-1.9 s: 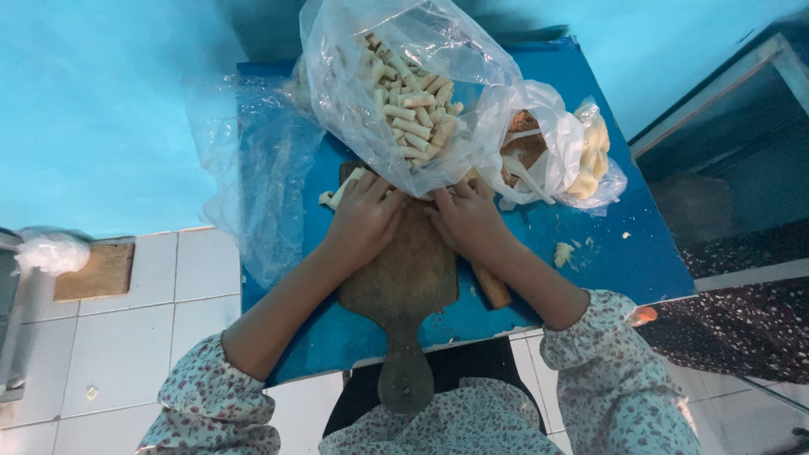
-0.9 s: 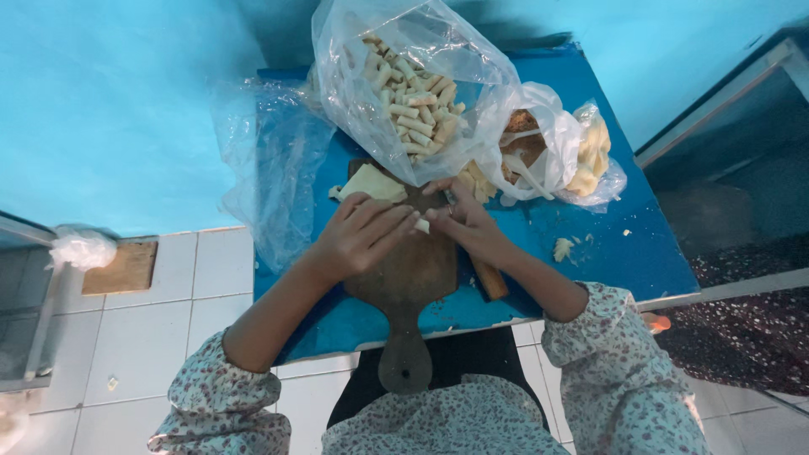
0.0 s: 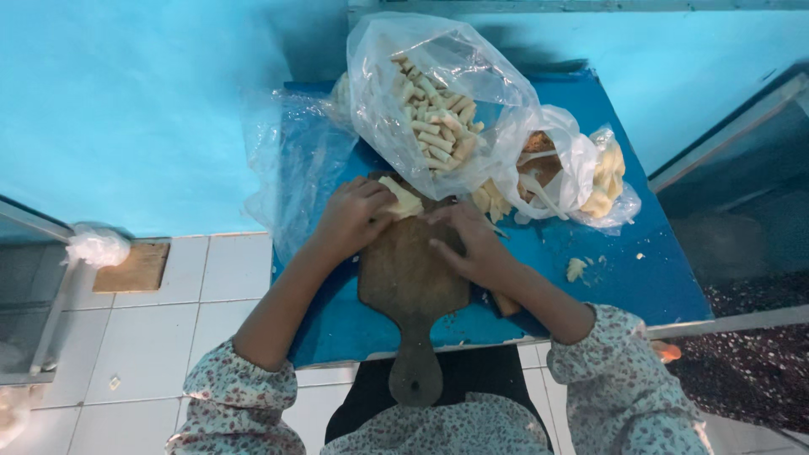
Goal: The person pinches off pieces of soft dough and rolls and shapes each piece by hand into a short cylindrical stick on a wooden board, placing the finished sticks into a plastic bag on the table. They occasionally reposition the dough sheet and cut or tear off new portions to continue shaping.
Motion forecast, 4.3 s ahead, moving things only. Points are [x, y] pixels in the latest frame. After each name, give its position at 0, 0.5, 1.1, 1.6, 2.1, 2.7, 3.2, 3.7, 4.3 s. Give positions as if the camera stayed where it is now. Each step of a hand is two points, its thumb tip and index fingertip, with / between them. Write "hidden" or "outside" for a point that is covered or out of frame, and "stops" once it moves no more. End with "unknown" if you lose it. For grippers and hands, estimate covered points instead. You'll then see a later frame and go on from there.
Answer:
thin triangular dough sheet: hidden hidden hidden hidden hidden [447, 249] [430, 247] [439, 226] [435, 222]
thin triangular dough sheet: hidden hidden [379, 180] [436, 255] [431, 256] [418, 269] [418, 269] [418, 269] [406, 272]
left hand: [393, 218]/[393, 202] [400, 211]/[398, 200] [373, 160]/[370, 158] [432, 291]/[426, 278] [428, 277]/[426, 260] [431, 280]/[425, 232] [421, 244]/[440, 253] [426, 227]/[429, 209] [410, 221]/[404, 207]
right hand: [436, 244]/[433, 220] [425, 246]/[423, 221] [418, 251]/[413, 215] [469, 269]/[474, 251] [449, 273]/[454, 255] [468, 258]/[475, 227] [454, 295]/[435, 281] [454, 232]/[471, 214] [432, 311]/[431, 286]

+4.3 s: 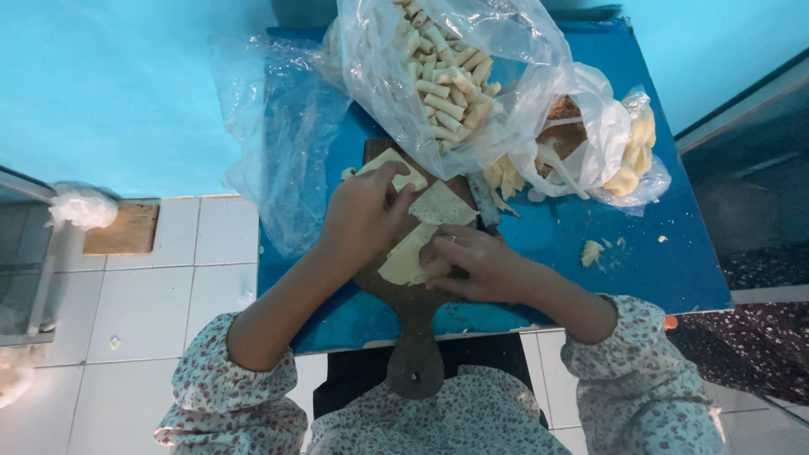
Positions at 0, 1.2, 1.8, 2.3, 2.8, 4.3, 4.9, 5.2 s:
thin triangular dough sheet: hidden [452, 209] [440, 225] [447, 208] [442, 212] [439, 201] stops
thin triangular dough sheet: hidden hidden hidden hidden hidden hidden [404, 203] [442, 239]
thin triangular dough sheet: [407, 259] [426, 256] [426, 256] [426, 256] [426, 256] [432, 251] [405, 274] [421, 281]
left hand: [411, 192]/[405, 176] [420, 242]/[413, 234] [437, 222]/[441, 223] [438, 209]/[428, 199] [429, 213]/[419, 199] [433, 226]/[408, 224] [410, 198]/[391, 200] [440, 234]/[430, 224]
right hand: [433, 287]/[432, 262] [491, 204]/[504, 184] [464, 237]/[477, 226] [465, 213]/[482, 185] [458, 218]/[473, 188] [448, 235]/[473, 203] [433, 294]/[427, 278] [462, 226]/[468, 195]

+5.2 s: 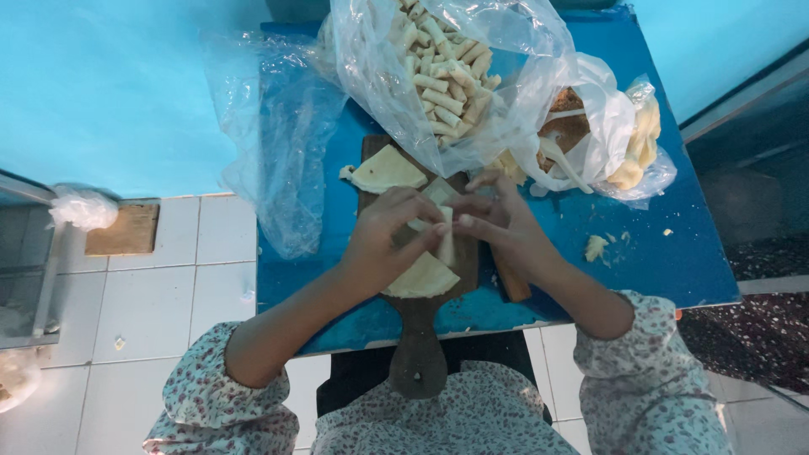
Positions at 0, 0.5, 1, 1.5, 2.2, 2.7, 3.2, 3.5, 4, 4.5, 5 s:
thin triangular dough sheet: [444, 235] [445, 221] [443, 232] [446, 228] [442, 221] [439, 218] [441, 231] stops
thin triangular dough sheet: [421, 278] [421, 278] [421, 278] [421, 278] [421, 278] [421, 278] [436, 240] [443, 214] [449, 232] [450, 225] [485, 200]
left hand: [441, 230]/[431, 221] [429, 229]/[430, 210] [426, 237]/[421, 219] [442, 245]/[432, 224] [430, 234]/[425, 216] [429, 223]/[415, 199] [406, 193]/[393, 217] [445, 234]/[446, 219] [443, 233]/[444, 224] [444, 228]/[440, 218] [387, 192]/[394, 198]
right hand: [463, 222]/[469, 190] [459, 221]/[473, 179] [456, 235]/[460, 183] [454, 246]/[457, 199] [457, 226]/[464, 198] [443, 257]/[455, 223] [462, 254]/[473, 229] [456, 251]/[467, 243] [456, 240]/[485, 202] [448, 245]/[476, 204] [508, 195]/[532, 164]

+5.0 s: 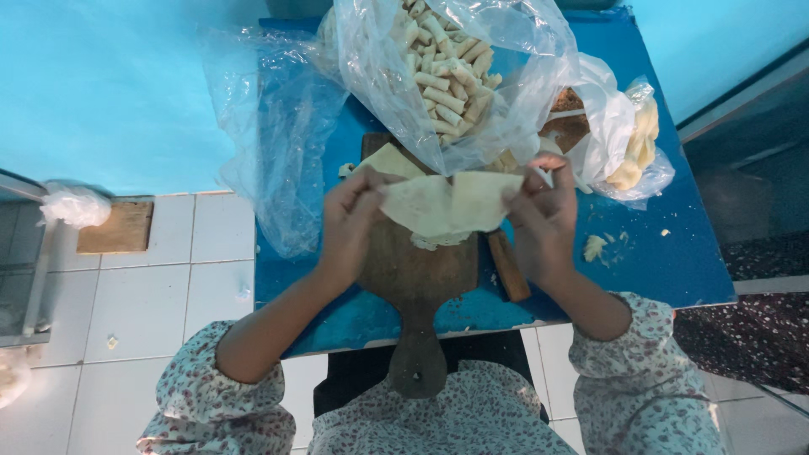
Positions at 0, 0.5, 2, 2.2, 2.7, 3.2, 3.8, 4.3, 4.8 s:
thin triangular dough sheet: [417, 205] [391, 214] [448, 240] [445, 240] [446, 241] [443, 250] [443, 250] [443, 250] hidden
thin triangular dough sheet: hidden hidden hidden hidden hidden hidden hidden [507, 192] [454, 246]
thin triangular dough sheet: [484, 200] [500, 195] [484, 273] [484, 273] [496, 255] [456, 239] [443, 237] [379, 226] [431, 232]
left hand: [386, 191]/[393, 196] [381, 183]/[376, 168] [424, 247]/[445, 212] [421, 246]/[444, 210] [423, 248]/[430, 218] [453, 251]/[441, 229] [447, 248]/[443, 227] [389, 211]/[378, 197] [434, 243]/[442, 224]
right hand: [507, 194]/[531, 164] [527, 192]/[557, 167] [457, 254]/[469, 203] [453, 252]/[465, 202] [477, 238]/[479, 198] [457, 254]/[488, 206] [464, 241]/[490, 201] [539, 191]/[575, 169] [474, 235]/[496, 182]

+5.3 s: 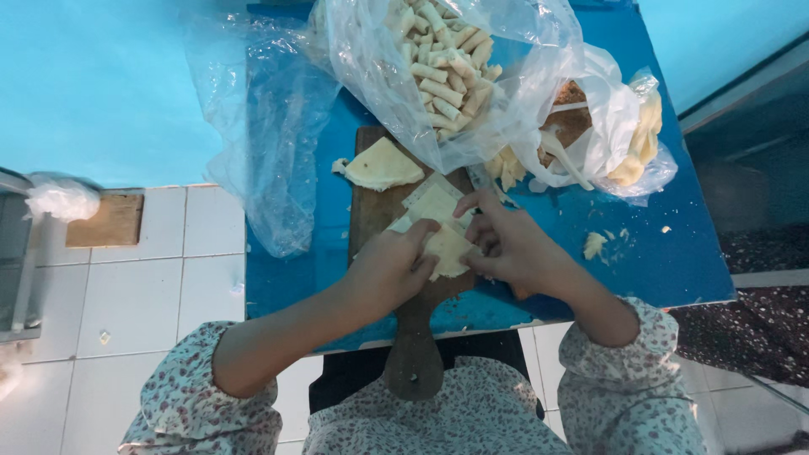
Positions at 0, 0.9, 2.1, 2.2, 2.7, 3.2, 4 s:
thin triangular dough sheet: [447, 250] [444, 259] [444, 271] [444, 271] [444, 271] [444, 271] hidden
thin triangular dough sheet: [399, 227] [402, 233] [446, 241] [445, 241] [435, 231] [443, 238] [447, 269]
left hand: [437, 259]/[436, 227] [397, 252]/[394, 224] [436, 248]/[432, 203] [443, 256]/[430, 217] [428, 226]/[444, 211] [426, 248]/[427, 215] [427, 267]/[412, 238]
right hand: [466, 260]/[465, 216] [464, 242]/[468, 210] [455, 236]/[457, 195] [459, 234]/[463, 192] [457, 254]/[464, 212] [463, 243]/[469, 190] [539, 242]/[539, 206]

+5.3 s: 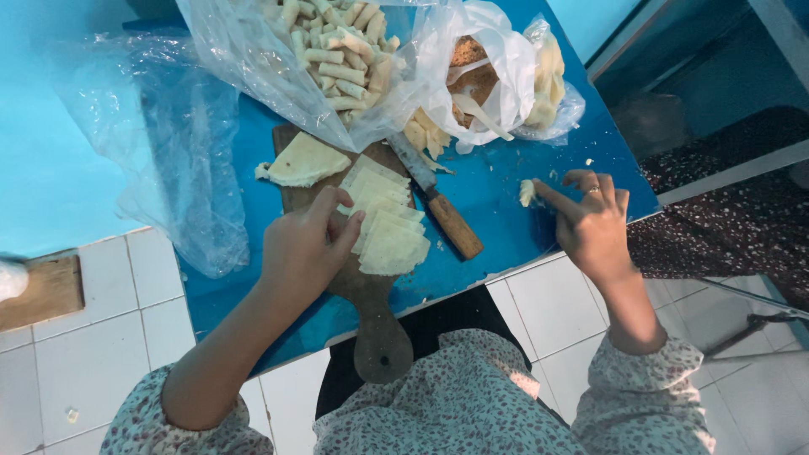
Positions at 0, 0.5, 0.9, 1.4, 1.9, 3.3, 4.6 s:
left hand: [360, 218]/[347, 208] [383, 241]/[366, 201] [398, 250]/[377, 205] [403, 251]/[380, 207] [404, 251]/[383, 206] stops
right hand: [565, 215]/[537, 187] [529, 231]/[488, 216] [443, 235]/[399, 218] [455, 226]/[412, 214] [455, 213]/[410, 204] [445, 199]/[396, 180] [465, 160]/[429, 145]

